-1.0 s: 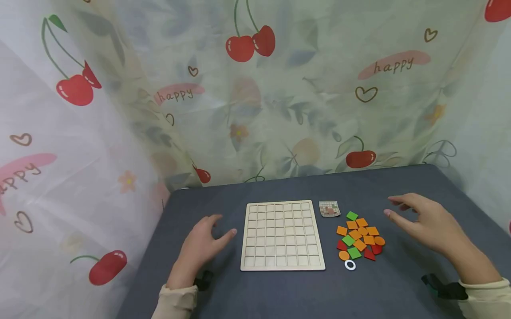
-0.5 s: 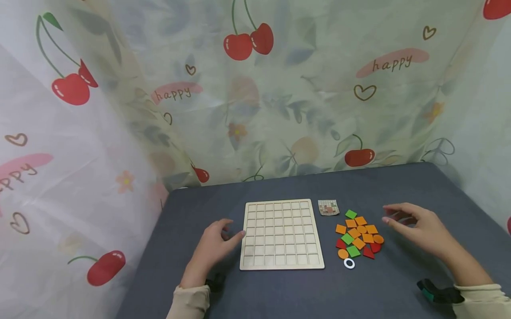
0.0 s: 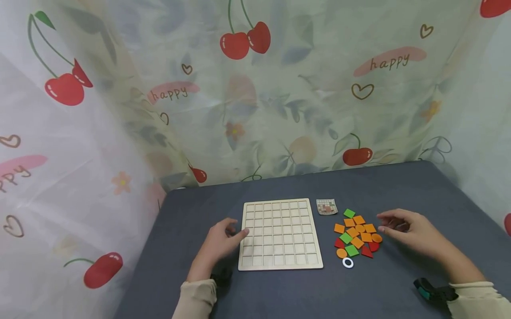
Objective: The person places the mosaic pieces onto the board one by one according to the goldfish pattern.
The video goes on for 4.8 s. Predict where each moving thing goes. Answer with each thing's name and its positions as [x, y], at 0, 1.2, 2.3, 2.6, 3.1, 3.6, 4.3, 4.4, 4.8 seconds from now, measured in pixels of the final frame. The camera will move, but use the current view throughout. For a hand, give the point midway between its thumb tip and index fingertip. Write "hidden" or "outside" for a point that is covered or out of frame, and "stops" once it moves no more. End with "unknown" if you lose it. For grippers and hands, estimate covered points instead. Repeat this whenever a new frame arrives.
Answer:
green square tile: [349, 213] [349, 213] [347, 212] [350, 210] [350, 210] [329, 206] [306, 218] stops
right hand: [373, 220] [346, 211] [342, 211] [344, 210] [345, 210] [325, 207] [303, 216] stops

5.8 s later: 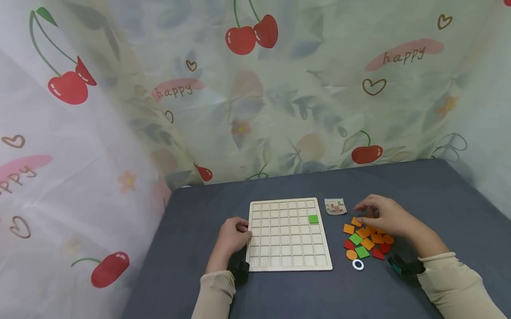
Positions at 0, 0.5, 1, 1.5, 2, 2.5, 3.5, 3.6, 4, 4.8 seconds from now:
green square tile: [355, 238] [355, 238] [354, 239] [354, 238] [354, 239] [353, 240] [319, 217] [315, 215] [303, 218] [303, 220]
right hand: [351, 215] [351, 237] [349, 238] [349, 239] [348, 240] [348, 240] [317, 218] [313, 216] [301, 218] [303, 216]

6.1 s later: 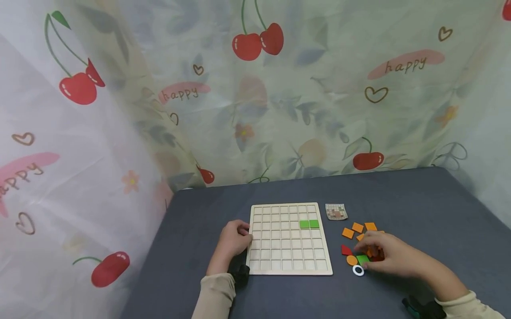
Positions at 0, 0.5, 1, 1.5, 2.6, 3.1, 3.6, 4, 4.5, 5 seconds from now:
green square tile: [363, 260] [364, 261] [364, 261] [358, 256] [307, 216] stops
right hand: [353, 257] [355, 260] [355, 260] [349, 254] [301, 214] [297, 215] [299, 213] [299, 212] [309, 208] [340, 212]

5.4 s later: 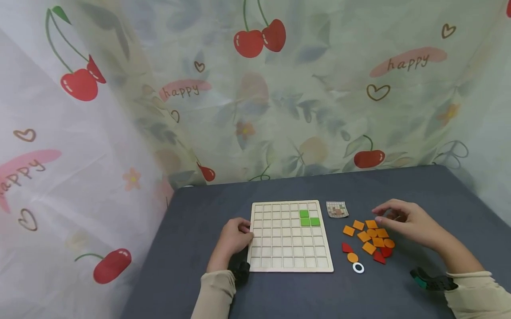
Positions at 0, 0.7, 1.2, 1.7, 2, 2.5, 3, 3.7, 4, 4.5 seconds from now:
orange square tile: [382, 232] [382, 232] [381, 233] [381, 233] [382, 232] [383, 232] [382, 228] [314, 225] [299, 229] [296, 230]
right hand: [370, 215] [379, 225] [378, 229] [379, 229] [379, 229] [380, 231] [380, 227] [314, 223] [300, 227] [296, 229]

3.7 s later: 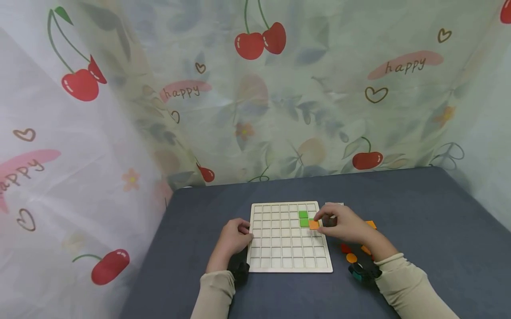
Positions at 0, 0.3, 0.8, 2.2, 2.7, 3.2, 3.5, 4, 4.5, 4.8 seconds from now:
orange square tile: [314, 225] [298, 230] stops
orange square tile: [370, 224] [370, 224] [370, 224] [370, 224] [370, 224] [370, 224] [370, 224] [368, 220] [340, 222] [319, 230]
right hand: [314, 223] [299, 227] [296, 229] [344, 211] [364, 221] [364, 224] [364, 224] [363, 220] [336, 222] [317, 228]

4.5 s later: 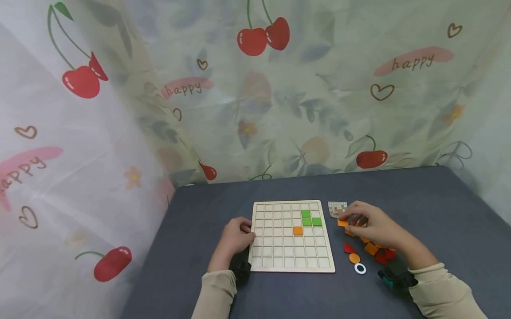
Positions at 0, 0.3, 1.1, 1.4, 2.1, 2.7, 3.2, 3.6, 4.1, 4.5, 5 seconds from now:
orange square tile: [343, 222] [321, 230] [298, 240] stops
right hand: [339, 222] [319, 228] [297, 238] [297, 239] [297, 234] [301, 231] [334, 221] [351, 223] stops

